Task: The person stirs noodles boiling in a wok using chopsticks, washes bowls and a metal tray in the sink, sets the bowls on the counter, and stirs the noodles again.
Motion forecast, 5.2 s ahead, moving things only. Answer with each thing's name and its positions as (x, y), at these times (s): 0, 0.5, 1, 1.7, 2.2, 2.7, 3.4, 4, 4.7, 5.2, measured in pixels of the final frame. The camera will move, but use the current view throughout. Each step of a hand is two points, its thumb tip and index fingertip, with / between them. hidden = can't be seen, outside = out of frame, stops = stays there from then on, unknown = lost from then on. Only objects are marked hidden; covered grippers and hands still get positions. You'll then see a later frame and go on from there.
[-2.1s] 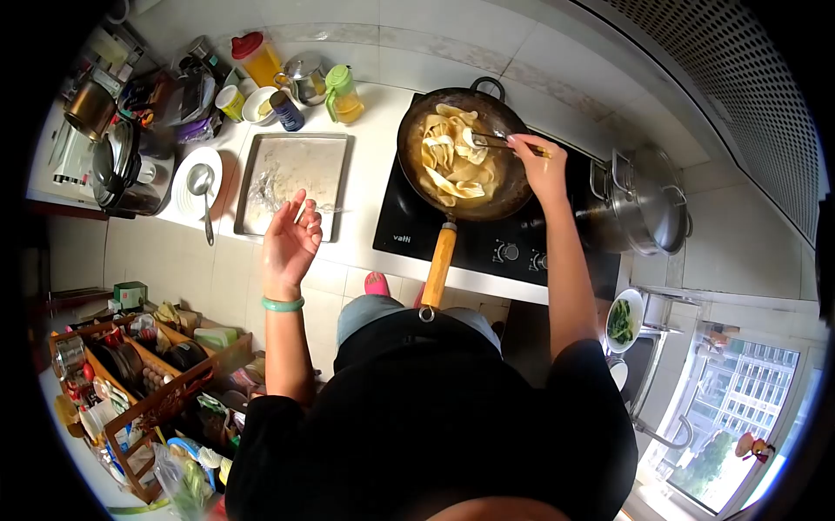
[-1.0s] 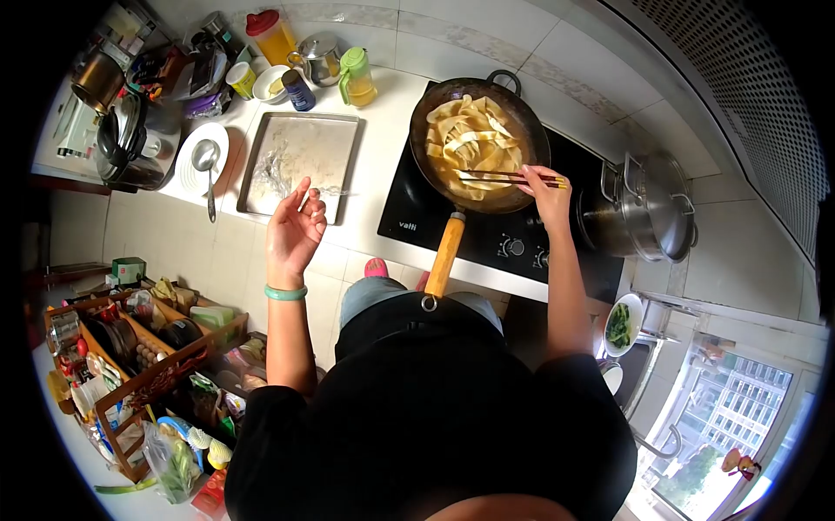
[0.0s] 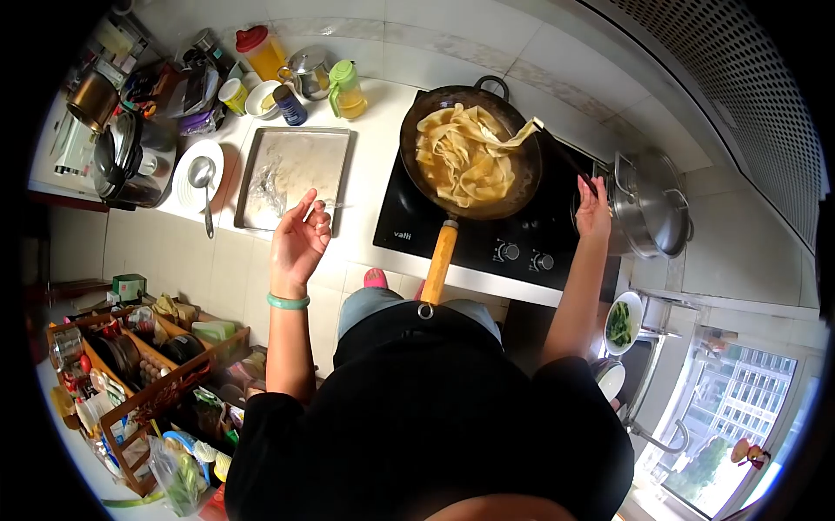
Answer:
pair of dark chopsticks: (571, 163) (568, 196) (530, 150) (544, 173) (482, 158) (469, 157) (499, 166) (654, 366) (682, 393) (538, 203)
left hand: (300, 206)/(314, 192) (309, 207)/(323, 193) (310, 220)/(322, 204) (312, 219)/(328, 205) (317, 218)/(333, 204) (313, 223)/(328, 208) (328, 213)/(342, 200) (370, 168)/(391, 158) (393, 185)/(407, 175) (345, 205)/(358, 191)
right hand: (601, 180)/(592, 179) (574, 185)/(572, 187) (532, 142)/(533, 145) (547, 159)/(546, 164) (495, 151)/(494, 148) (483, 148)/(481, 142) (498, 153)/(496, 148) (664, 354)/(666, 348) (681, 409)/(682, 402) (553, 202)/(551, 195)

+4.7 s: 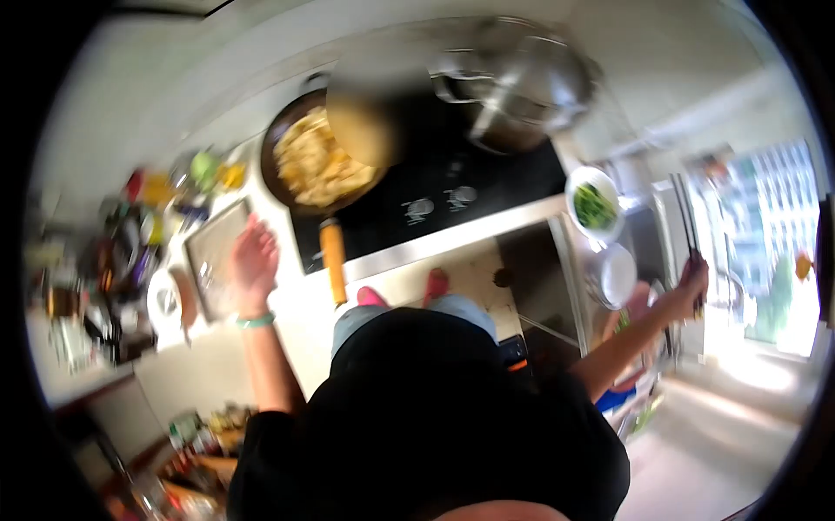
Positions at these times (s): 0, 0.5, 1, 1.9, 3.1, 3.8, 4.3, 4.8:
pair of dark chopsticks: (691, 245) (366, 156) (338, 153) (337, 151) (338, 150) (609, 205) (695, 272) (401, 126)
left hand: (245, 230)/(255, 215) (232, 266)/(236, 250) (227, 283)/(230, 267) (227, 277)/(229, 262) (227, 279)/(230, 264) (237, 232)/(246, 209) (242, 210)/(251, 189) (230, 259)/(234, 242)
right hand: (701, 265)/(699, 255) (375, 146)/(373, 140) (338, 145)/(341, 141) (339, 139)/(340, 138) (341, 138)/(343, 138) (607, 191)/(603, 183) (706, 276)/(702, 273) (406, 118)/(406, 119)

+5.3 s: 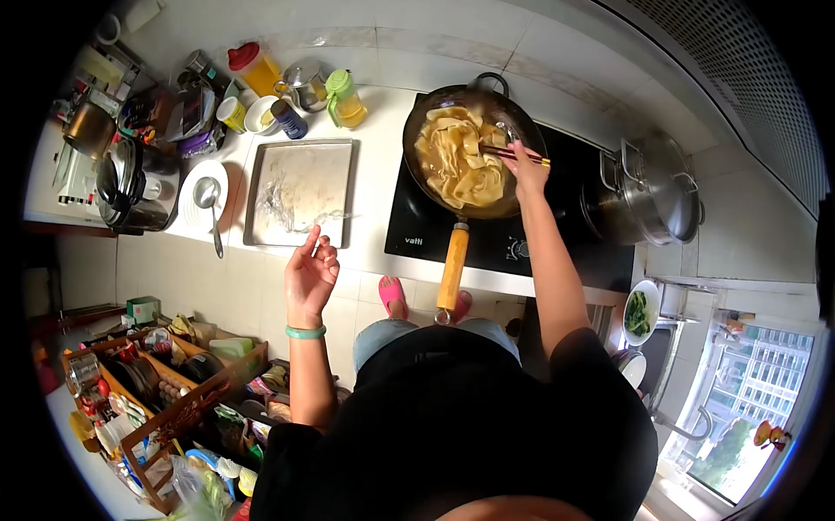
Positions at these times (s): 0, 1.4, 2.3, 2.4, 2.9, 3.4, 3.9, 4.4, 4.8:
pair of dark chopsticks: (514, 154) (513, 148) (514, 146) (526, 142) (529, 158) (536, 169) (570, 175) (532, 165) (531, 164)
left hand: (308, 243)/(317, 228) (329, 237)/(341, 222) (328, 238)/(340, 221) (327, 238)/(340, 222) (332, 239)/(345, 222) (337, 238)/(350, 221) (338, 234)/(352, 218) (332, 240)/(345, 224) (333, 241)/(346, 224)
right hand: (516, 143)/(514, 146) (519, 153)/(516, 148) (531, 141)/(526, 135) (543, 135)/(541, 127) (535, 149)/(535, 140) (538, 164)/(539, 158) (574, 163)/(571, 162) (543, 152)/(539, 153) (530, 154)/(527, 154)

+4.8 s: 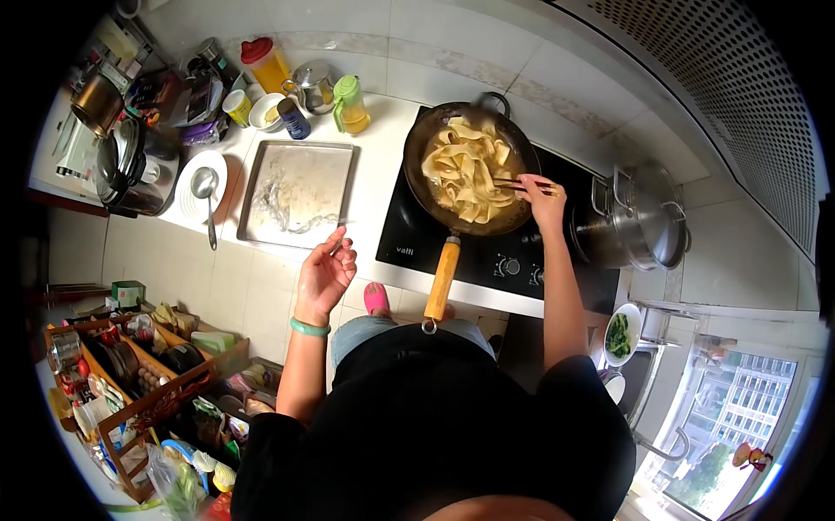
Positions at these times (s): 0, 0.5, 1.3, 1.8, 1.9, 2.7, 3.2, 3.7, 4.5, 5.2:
pair of dark chopsticks: (526, 185) (503, 187) (505, 202) (522, 191) (521, 191) (472, 194) (481, 176) (467, 177) (477, 176) (473, 175)
left hand: (330, 244)/(343, 228) (335, 242)/(349, 228) (346, 240)/(361, 226) (339, 242)/(352, 228) (338, 242)/(352, 228) (330, 249)/(344, 234) (336, 250)/(352, 237) unknown
right hand: (526, 175)/(523, 175) (509, 182)/(506, 180) (512, 193)/(508, 192) (526, 183)/(522, 182) (533, 185)/(528, 183) (480, 193)/(477, 187) (494, 174)/(490, 167) (478, 171)/(479, 157) (490, 173)/(489, 161) (485, 170)/(483, 161)

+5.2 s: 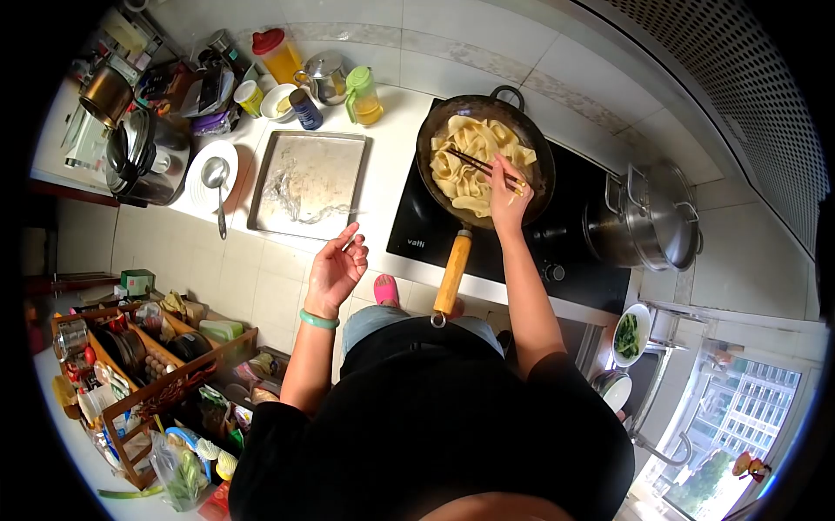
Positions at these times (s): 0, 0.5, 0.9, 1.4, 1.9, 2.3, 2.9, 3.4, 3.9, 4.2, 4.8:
pair of dark chopsticks: (487, 168) (486, 167) (487, 167) (486, 169) (486, 168) (483, 183) (498, 161) (498, 160) (521, 178) (551, 184) (508, 164)
right hand: (499, 163)/(497, 154) (499, 163)/(497, 154) (502, 163)/(498, 155) (502, 164)/(499, 154) (500, 163)/(497, 155) (495, 173)/(491, 167) (506, 152)/(503, 151) (510, 153)/(508, 150) (539, 175)/(536, 173) (559, 174)/(556, 173) (515, 161)/(514, 158)

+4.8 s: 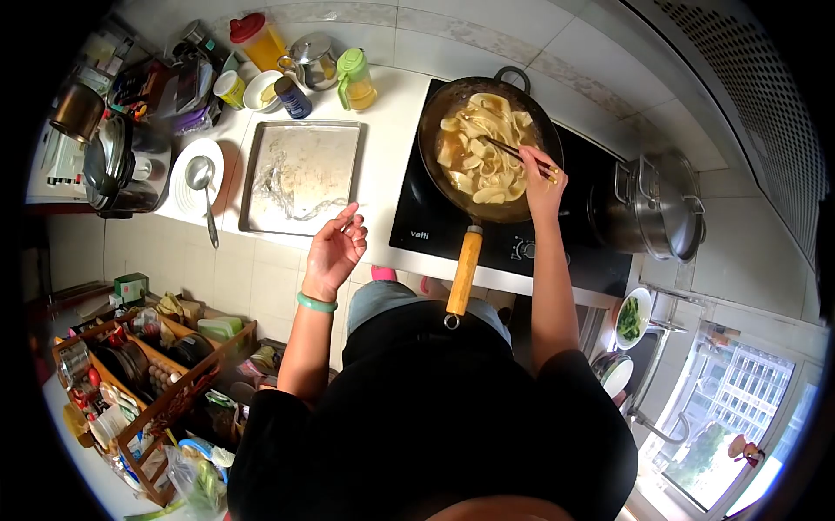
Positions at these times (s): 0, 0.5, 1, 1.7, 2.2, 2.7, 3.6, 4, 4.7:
pair of dark chopsticks: (519, 155) (507, 174) (542, 193) (517, 160) (531, 152) (515, 168) (525, 135) (520, 162) (544, 182)
wide flat noodles: (487, 148) (480, 155) (491, 153) (475, 150) (491, 159) (492, 154) (487, 152) (493, 168) (489, 149)
right hand: (527, 152)/(525, 148) (523, 164)/(516, 164) (552, 183)/(547, 184) (521, 151)/(518, 148) (544, 143)/(536, 141) (534, 164)/(527, 160) (533, 133)/(529, 130) (524, 163)/(519, 160) (545, 175)/(541, 172)

